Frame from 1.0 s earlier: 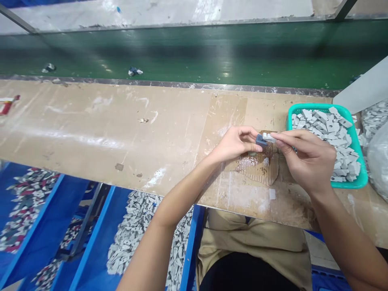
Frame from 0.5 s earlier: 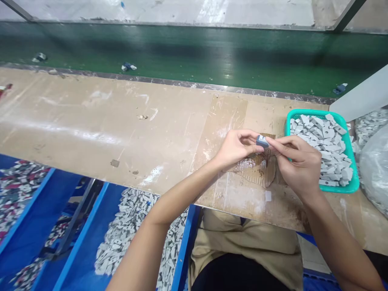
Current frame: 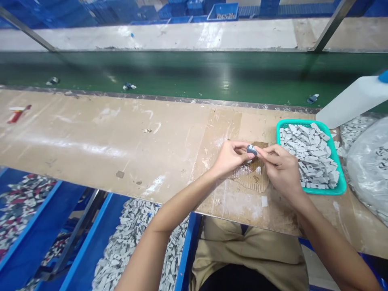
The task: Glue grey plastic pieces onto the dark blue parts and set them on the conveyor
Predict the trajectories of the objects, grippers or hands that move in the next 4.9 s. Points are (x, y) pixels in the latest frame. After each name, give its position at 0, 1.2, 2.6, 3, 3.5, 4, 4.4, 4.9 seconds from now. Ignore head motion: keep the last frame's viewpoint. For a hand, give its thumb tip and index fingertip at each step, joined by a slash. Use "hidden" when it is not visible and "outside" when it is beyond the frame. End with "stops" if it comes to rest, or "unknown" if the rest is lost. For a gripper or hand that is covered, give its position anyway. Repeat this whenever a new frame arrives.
dark blue plastic part: (252, 151) (232, 100) (220, 93) stops
small grey plastic piece: (251, 147) (232, 98) (219, 89) stops
dark blue plastic part: (313, 99) (313, 99) (261, 124) (231, 129) (224, 124) (229, 125) (236, 132) (252, 152)
small grey plastic piece: hidden hidden (270, 148) (248, 158) (243, 159) (242, 160) (250, 151) (256, 148)
left hand: (257, 157)/(256, 152) (240, 102)/(235, 94) (260, 130)/(253, 113) (240, 133)/(236, 120) (233, 128)/(230, 117) (231, 126)/(233, 118) (240, 136)/(239, 127) (254, 161)/(253, 151)
right hand: (263, 154)/(251, 150) (288, 153)/(285, 148) (273, 149)/(263, 142) (255, 157)/(247, 155) (246, 162)/(245, 164) (246, 163)/(244, 164) (253, 154)/(251, 149) (263, 150)/(257, 145)

